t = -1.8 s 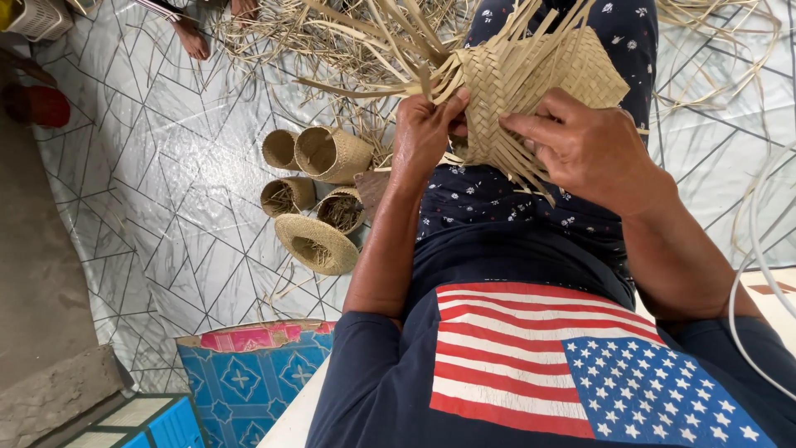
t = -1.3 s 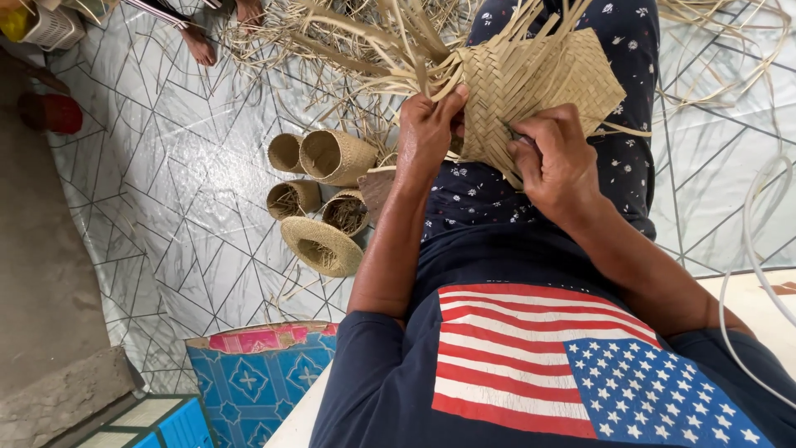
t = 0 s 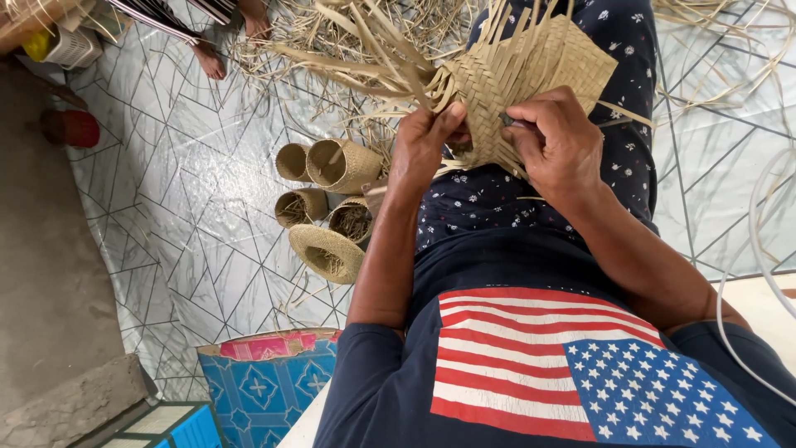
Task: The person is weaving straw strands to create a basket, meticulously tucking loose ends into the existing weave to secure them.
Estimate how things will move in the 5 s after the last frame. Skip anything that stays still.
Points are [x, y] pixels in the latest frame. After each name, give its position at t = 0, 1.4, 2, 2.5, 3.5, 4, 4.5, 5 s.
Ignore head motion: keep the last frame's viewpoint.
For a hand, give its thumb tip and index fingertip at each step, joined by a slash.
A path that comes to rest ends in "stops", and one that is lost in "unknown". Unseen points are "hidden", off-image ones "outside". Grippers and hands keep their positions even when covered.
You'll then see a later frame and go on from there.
partly woven straw basket: [525, 87] [521, 86] [518, 87] [524, 84] [522, 90] [531, 92] [528, 92] [506, 74]
small weaving tool with purple handle: [507, 119] [499, 125] [495, 129] [497, 128] [510, 140] [517, 151] [523, 161] [542, 184]
left hand: [458, 111]/[463, 116] [451, 113]/[440, 115] [449, 111]/[441, 113] [461, 108]/[440, 100] [463, 100]/[447, 93] [464, 90]/[457, 92] [464, 85]/[453, 85] [430, 85]/[420, 72]
right hand: [507, 118]/[510, 108] [499, 128]/[500, 116] [496, 128]/[497, 118] [500, 129]/[497, 123] [497, 138]/[486, 125] [505, 141]/[499, 135] [528, 153]/[517, 149] [539, 187]/[538, 172]

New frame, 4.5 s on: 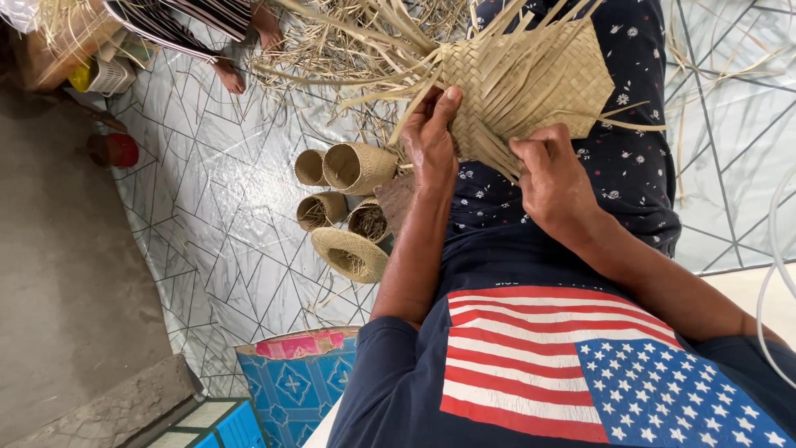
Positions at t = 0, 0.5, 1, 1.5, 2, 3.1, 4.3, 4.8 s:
partly woven straw basket: [522, 90] [499, 73] [519, 83] [522, 85] [524, 86] [550, 97] [572, 112] [575, 110]
small weaving tool with purple handle: [520, 162] [543, 183] [577, 176] [517, 134] [510, 156] [569, 127] [573, 102] [564, 110]
left hand: [457, 86]/[447, 87] [424, 89]/[414, 76] [428, 101]/[438, 89] [459, 105]/[456, 87] [462, 89]/[455, 92] [488, 121]/[488, 92] [511, 110]/[520, 97] [533, 92]/[534, 97]
right hand: [525, 153]/[512, 150] [541, 185]/[539, 170] [545, 155]/[546, 144] [495, 147]/[510, 134] [496, 156]/[499, 152] [540, 123]/[555, 114] [545, 112]/[542, 97] [543, 115]/[542, 102]

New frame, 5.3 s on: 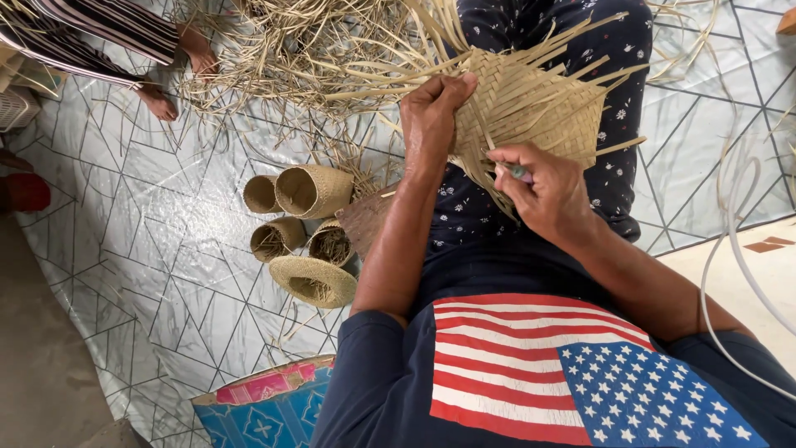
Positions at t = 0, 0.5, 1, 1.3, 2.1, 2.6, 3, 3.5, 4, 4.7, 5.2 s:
partly woven straw basket: [522, 117] [524, 111] [529, 106] [533, 107] [528, 98] [531, 100] [532, 103] [533, 103] [528, 93] [532, 96] [542, 99]
small weaving tool with purple handle: [519, 173] [523, 173] [547, 186] [468, 222] [517, 139] hidden hidden hidden hidden hidden hidden
left hand: [467, 81]/[469, 97] [460, 68]/[472, 86] [479, 94]/[487, 59] [480, 82]/[480, 63] [475, 90]/[468, 67] [483, 99]/[475, 77] [478, 96]/[469, 76] [475, 100]/[467, 77] [467, 96]/[454, 74] [473, 105]/[458, 80] [480, 101]/[463, 82]
right hand: [502, 176]/[495, 155] [504, 172]/[495, 148] [515, 178]/[506, 146] [465, 247]/[448, 186] [541, 164]/[525, 134] [544, 172]/[525, 138] [530, 155]/[515, 125] [527, 157]/[515, 122] [518, 140]/[505, 112] [520, 157]/[507, 117] [525, 139]/[499, 113]

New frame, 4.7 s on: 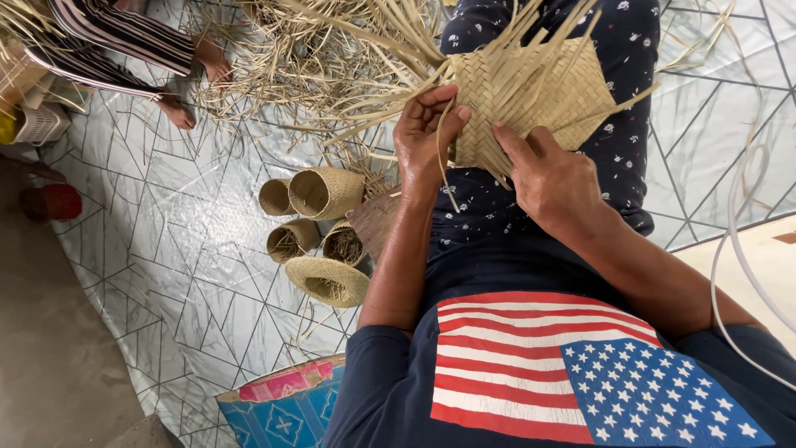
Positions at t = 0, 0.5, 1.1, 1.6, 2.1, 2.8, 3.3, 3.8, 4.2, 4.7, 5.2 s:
partly woven straw basket: [525, 102] [533, 105] [528, 94] [525, 85] [534, 81] [528, 86] [526, 91] [525, 93] [523, 91] [529, 87] [526, 85]
left hand: [466, 115]/[451, 91] [473, 111]/[455, 92] [469, 122]/[450, 104] [469, 136]/[455, 118] [486, 172]/[495, 161] [445, 119]/[443, 123] [443, 115]/[440, 123] [441, 118]/[441, 124] [448, 113]/[444, 117] [456, 114]/[429, 93] [477, 143]/[452, 126]
right hand: [517, 163]/[500, 125] [519, 146]/[490, 122] [509, 131]/[504, 110] [505, 128]/[509, 117] [504, 131]/[506, 120] [499, 134]/[500, 122] [497, 133]/[501, 123] [496, 136]/[499, 123] [494, 135]/[498, 123] [500, 133]/[501, 125] [502, 128]/[502, 124]

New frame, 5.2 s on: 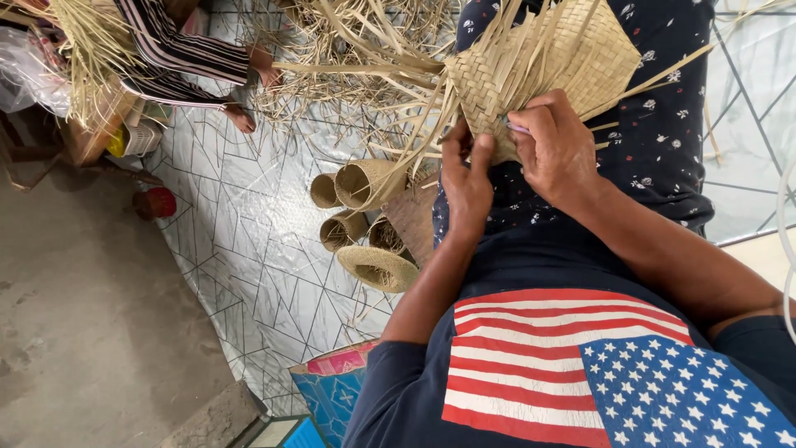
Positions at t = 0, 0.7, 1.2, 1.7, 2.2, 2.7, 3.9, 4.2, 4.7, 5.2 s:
partly woven straw basket: [537, 72] [539, 74] [539, 77] [537, 80] [511, 70] [552, 95] [541, 92] [541, 94] [554, 92] [564, 67]
small weaving tool with purple handle: [515, 126] [507, 129] [534, 155] [554, 160] [610, 208] [556, 148] [526, 155] [526, 162] [529, 183] [576, 161]
left hand: [489, 139]/[465, 121] [471, 106]/[459, 103] [474, 109]/[454, 104] [469, 100]/[450, 102] [421, 86]/[410, 78] [482, 115]/[466, 99] [480, 88]/[469, 89] [461, 77]/[466, 73] [492, 97]/[491, 80] [480, 95]/[484, 65]
right hand: [511, 122]/[511, 118] [510, 130]/[516, 142] [537, 152]/[535, 156] [556, 167]/[558, 168] [611, 220]/[618, 210] [537, 146]/[540, 141] [526, 153]/[534, 151] [529, 168]/[535, 156] [537, 183]/[533, 181] [572, 172]/[571, 123]

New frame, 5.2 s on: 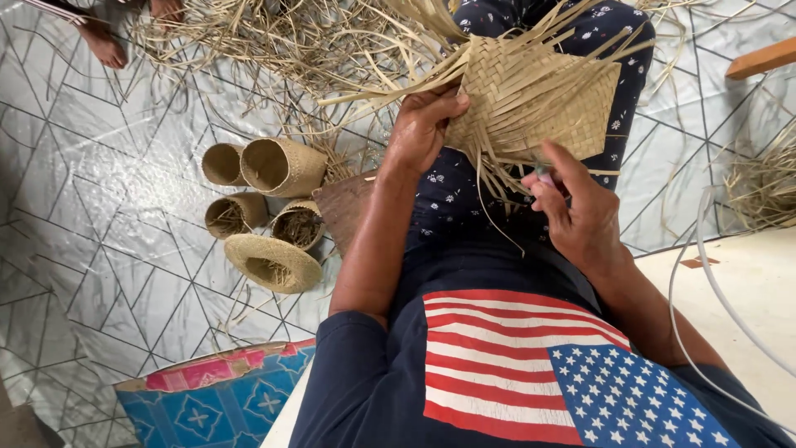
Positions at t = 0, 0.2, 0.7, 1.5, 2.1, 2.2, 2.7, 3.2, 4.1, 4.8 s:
partly woven straw basket: [535, 100] [533, 95] [530, 99] [526, 102] [522, 107] [523, 107] [536, 120] [540, 123] [545, 116] [542, 111]
small weaving tool with purple handle: [545, 177] [525, 170] [537, 171] [535, 166] hidden hidden hidden hidden [524, 141] [517, 140]
left hand: [461, 103]/[466, 78] [468, 102]/[470, 71] [464, 94]/[474, 73] [470, 103]/[470, 76] [486, 109]/[479, 88] [486, 108]/[476, 92] [492, 105]/[483, 116] [487, 107]/[484, 117] [488, 110]/[489, 129] [475, 115]/[459, 103]
right hand: [538, 186]/[549, 143] [526, 166]/[522, 138] [544, 167]/[528, 138] [539, 158]/[528, 132] [545, 175]/[527, 137] [540, 172]/[525, 137] [521, 154]/[510, 126] [533, 164]/[518, 133] [520, 144]/[523, 121] [515, 141]/[517, 129]

